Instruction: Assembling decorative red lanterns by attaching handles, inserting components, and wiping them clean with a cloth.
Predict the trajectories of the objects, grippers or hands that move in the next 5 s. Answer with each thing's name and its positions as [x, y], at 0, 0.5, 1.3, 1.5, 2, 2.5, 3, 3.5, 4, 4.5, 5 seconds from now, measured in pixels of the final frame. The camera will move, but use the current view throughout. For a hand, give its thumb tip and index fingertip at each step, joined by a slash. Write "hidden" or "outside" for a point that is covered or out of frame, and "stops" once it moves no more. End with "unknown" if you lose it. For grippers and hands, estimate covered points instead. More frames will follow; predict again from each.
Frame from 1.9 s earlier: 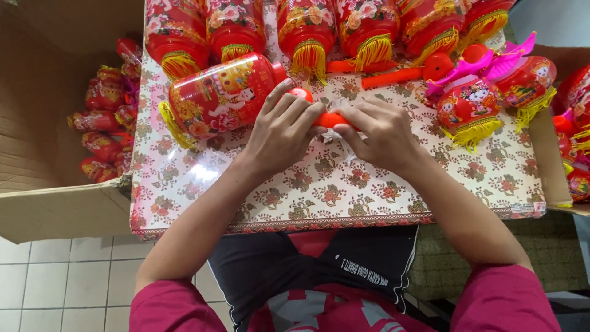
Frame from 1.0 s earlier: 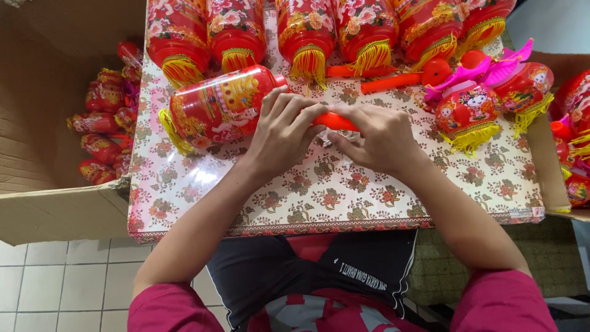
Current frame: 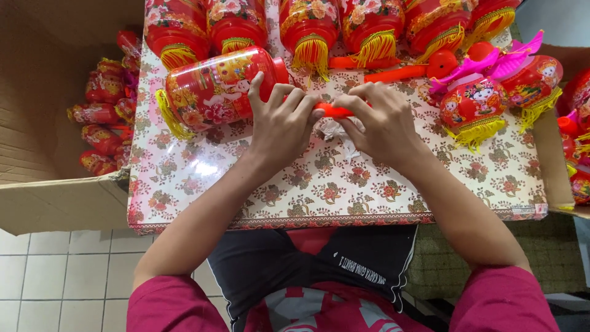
orange-red plastic handle tube: [336, 111] [336, 110] [336, 121] [319, 111] [336, 118] [331, 113] [328, 115] [329, 111] [332, 110] [330, 114] [308, 97]
blue and white battery: hidden hidden hidden [393, 128] [390, 115] [374, 89] [359, 106] hidden hidden hidden hidden
blue and white battery: hidden hidden hidden hidden hidden [390, 118] [390, 118] [392, 120] [382, 88] [364, 108] [321, 83]
left hand: [326, 110]/[316, 101] [326, 111]/[316, 101] [340, 128]/[338, 105] [326, 115]/[324, 96] [336, 125]/[337, 99] [327, 121]/[333, 103] [327, 120]/[331, 106] [326, 119]/[326, 104] [328, 120]/[331, 103] [328, 121]/[332, 107] [305, 106]/[306, 72]
right hand: [338, 117]/[335, 100] [334, 116]/[335, 99] [341, 140]/[346, 114] [381, 117]/[384, 95] [372, 126]/[382, 111] [388, 87]/[386, 78] [361, 114]/[372, 105] [379, 144]/[382, 118] [386, 94]/[401, 81] [363, 117]/[381, 113] [344, 132]/[333, 121]

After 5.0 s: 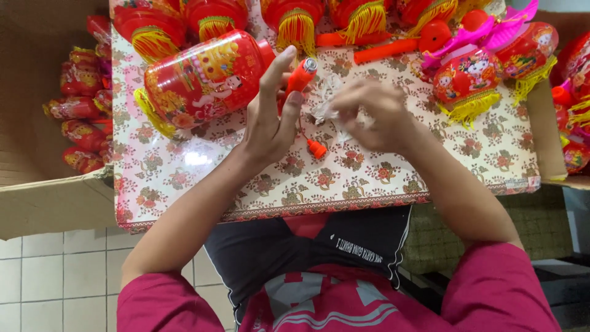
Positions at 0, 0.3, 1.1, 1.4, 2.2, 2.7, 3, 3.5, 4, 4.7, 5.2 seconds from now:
orange-red plastic handle tube: [297, 81] [295, 93] [296, 98] [291, 107] [296, 110] [291, 112] [294, 112] [299, 109] [296, 108] [303, 103] [304, 106]
small orange-red handle cap: [316, 148] [316, 150] [327, 91] [323, 98] [326, 107] [324, 110] [327, 108] [333, 103] [334, 105] [345, 100] [352, 100]
round orange-red plastic disc on a cord: [298, 82] [298, 82] [298, 82] [305, 82] [311, 88] [307, 100] [309, 103] [315, 98] [320, 101] [325, 116] [329, 119]
blue and white battery: [310, 65] [311, 78] hidden hidden hidden hidden hidden hidden hidden hidden hidden
left hand: [295, 92]/[293, 54] [298, 103]/[310, 69] [310, 104]/[316, 79] [308, 110]/[312, 90] [316, 116]/[312, 99] [316, 122]/[306, 104] [307, 117]/[305, 98] [315, 113]/[309, 89] [316, 119]/[312, 100] [303, 109]/[309, 90] [316, 120]/[308, 85]
right hand: [337, 117]/[325, 106] [314, 160]/[301, 156] [326, 101]/[324, 76] [323, 103]/[318, 89] [324, 107]/[319, 100] [319, 118]/[318, 100] [320, 117]/[322, 101] [323, 112]/[325, 96] [328, 112]/[330, 105] [335, 111]/[342, 95] [341, 112]/[344, 88]

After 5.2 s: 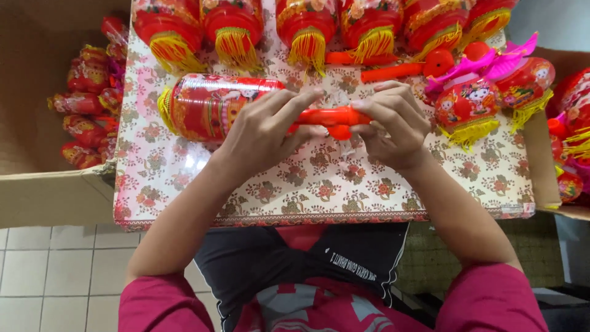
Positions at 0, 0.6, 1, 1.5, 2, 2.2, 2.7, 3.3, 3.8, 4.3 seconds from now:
large red cylindrical lantern with yellow tassel: [227, 109] [227, 109] [227, 109] [227, 109] [227, 109] [232, 126] [247, 99] [289, 88] [281, 90] [272, 91]
orange-red plastic handle tube: [313, 117] [314, 115] [314, 111] [312, 122] [314, 124] [321, 102] [337, 130] [358, 129] [374, 116] [380, 104]
small orange-red handle cap: [360, 115] [361, 114] [358, 113] [356, 120] [359, 118] [372, 97] [378, 99] [367, 84] [374, 68] [373, 61]
round orange-red plastic disc on a cord: [340, 131] [338, 134] [339, 128] [334, 111] [337, 131] [344, 122] [355, 73] [341, 35] hidden hidden
left hand: [324, 131]/[319, 98] [322, 126]/[313, 103] [317, 118]/[312, 100] [320, 140]/[310, 110] [323, 148]/[312, 87] [289, 150]/[274, 64] [286, 106]/[245, 57] [268, 78]/[272, 65] [238, 61]/[272, 63] [224, 59]/[259, 44]
right hand: [349, 126]/[353, 103] [354, 125]/[356, 104] [344, 127]/[354, 100] [346, 137]/[352, 108] [353, 128]/[360, 113] [372, 104]/[373, 96] [372, 106]/[369, 97] [372, 80]/[384, 51] [362, 108]/[361, 58] [374, 86]/[363, 55]

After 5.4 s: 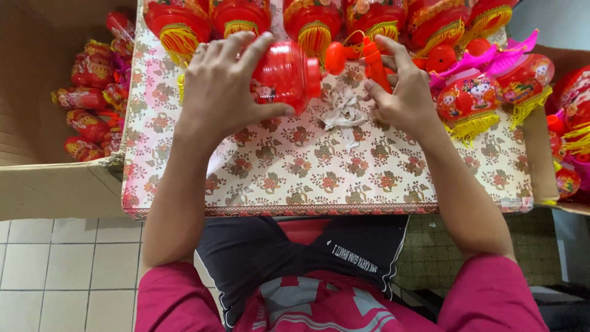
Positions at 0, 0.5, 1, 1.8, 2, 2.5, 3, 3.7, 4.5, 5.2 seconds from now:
large red cylindrical lantern with yellow tassel: [255, 77] [219, 99] stops
orange-red plastic handle tube: [378, 76] [358, 126] [343, 117] [347, 111] [349, 109] [348, 107] [344, 113] [343, 113] [351, 117] [345, 109]
small orange-red handle cap: [370, 48] hidden hidden hidden hidden hidden hidden hidden hidden [321, 107]
round orange-red plastic disc on a cord: [335, 58] [326, 78] hidden hidden hidden hidden hidden hidden hidden hidden
left hand: [296, 114]/[268, 35] [340, 146]/[360, 101] [336, 119]/[330, 107] [321, 95]/[331, 96] [336, 109]/[324, 92] [340, 110]/[325, 95] [339, 112]/[328, 102] [340, 119]/[330, 99] [345, 120]/[338, 104] [338, 113]/[327, 100]
right hand: [365, 86]/[376, 38] [350, 117]/[348, 133] [335, 127]/[331, 107] [356, 106]/[334, 94] [338, 118]/[343, 99] [334, 116]/[339, 98] [332, 121]/[328, 103] [335, 123]/[337, 102] [346, 117]/[337, 121] [332, 115]/[341, 103]

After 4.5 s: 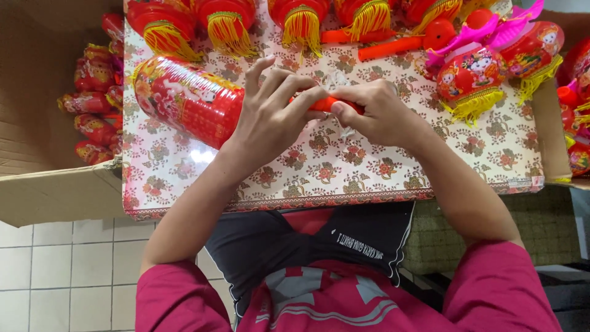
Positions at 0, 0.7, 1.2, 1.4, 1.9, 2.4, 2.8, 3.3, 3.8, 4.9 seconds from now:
orange-red plastic handle tube: [339, 105] [332, 98] [346, 90] [359, 86] [322, 102] [321, 84] [316, 93] [321, 103] [324, 82] [333, 52]
small orange-red handle cap: hidden [306, 97] [300, 88] [300, 84] [300, 98] hidden hidden hidden hidden hidden
blue and white battery: hidden hidden [314, 88] [337, 73] [357, 82] [373, 89] [384, 93] hidden hidden [381, 95]
left hand: [332, 109]/[324, 93] [324, 103]/[313, 89] [315, 92]/[300, 87] [307, 91]/[310, 76] [331, 115]/[318, 93] [322, 103]/[306, 92] [315, 110]/[301, 99] [314, 109]/[311, 94] [307, 91]/[295, 70] [308, 78]/[289, 77]
right hand: [335, 105]/[327, 110] [319, 104]/[327, 91] [325, 99]/[333, 86] [343, 86]/[344, 59] [341, 107]/[337, 91] [402, 53]/[402, 55] [377, 105]/[377, 98] [327, 101]/[321, 92] [354, 67]/[331, 79] [391, 96]/[385, 92]

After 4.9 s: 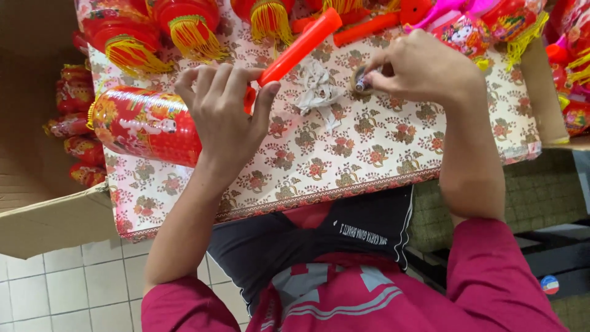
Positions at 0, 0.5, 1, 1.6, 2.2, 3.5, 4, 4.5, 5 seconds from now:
orange-red plastic handle tube: [300, 48] [302, 53] [303, 57] [338, 82] [301, 93] [313, 100] [316, 102] [318, 105] [318, 96]
left hand: [278, 79]/[259, 80] [278, 83]/[259, 78] [276, 79]/[259, 76] [299, 103]/[290, 82] [301, 109]/[290, 84] [295, 105]/[288, 91] [295, 106]/[290, 92] [299, 110]/[294, 94] [294, 101]/[289, 88]
right hand: [372, 82]/[365, 78] [369, 85]/[369, 84] [370, 88]/[373, 76] [335, 95]/[324, 81] [305, 102]/[295, 76] [305, 110]/[302, 93] [302, 119]/[305, 91] [309, 105]/[305, 82] [318, 107]/[313, 79]

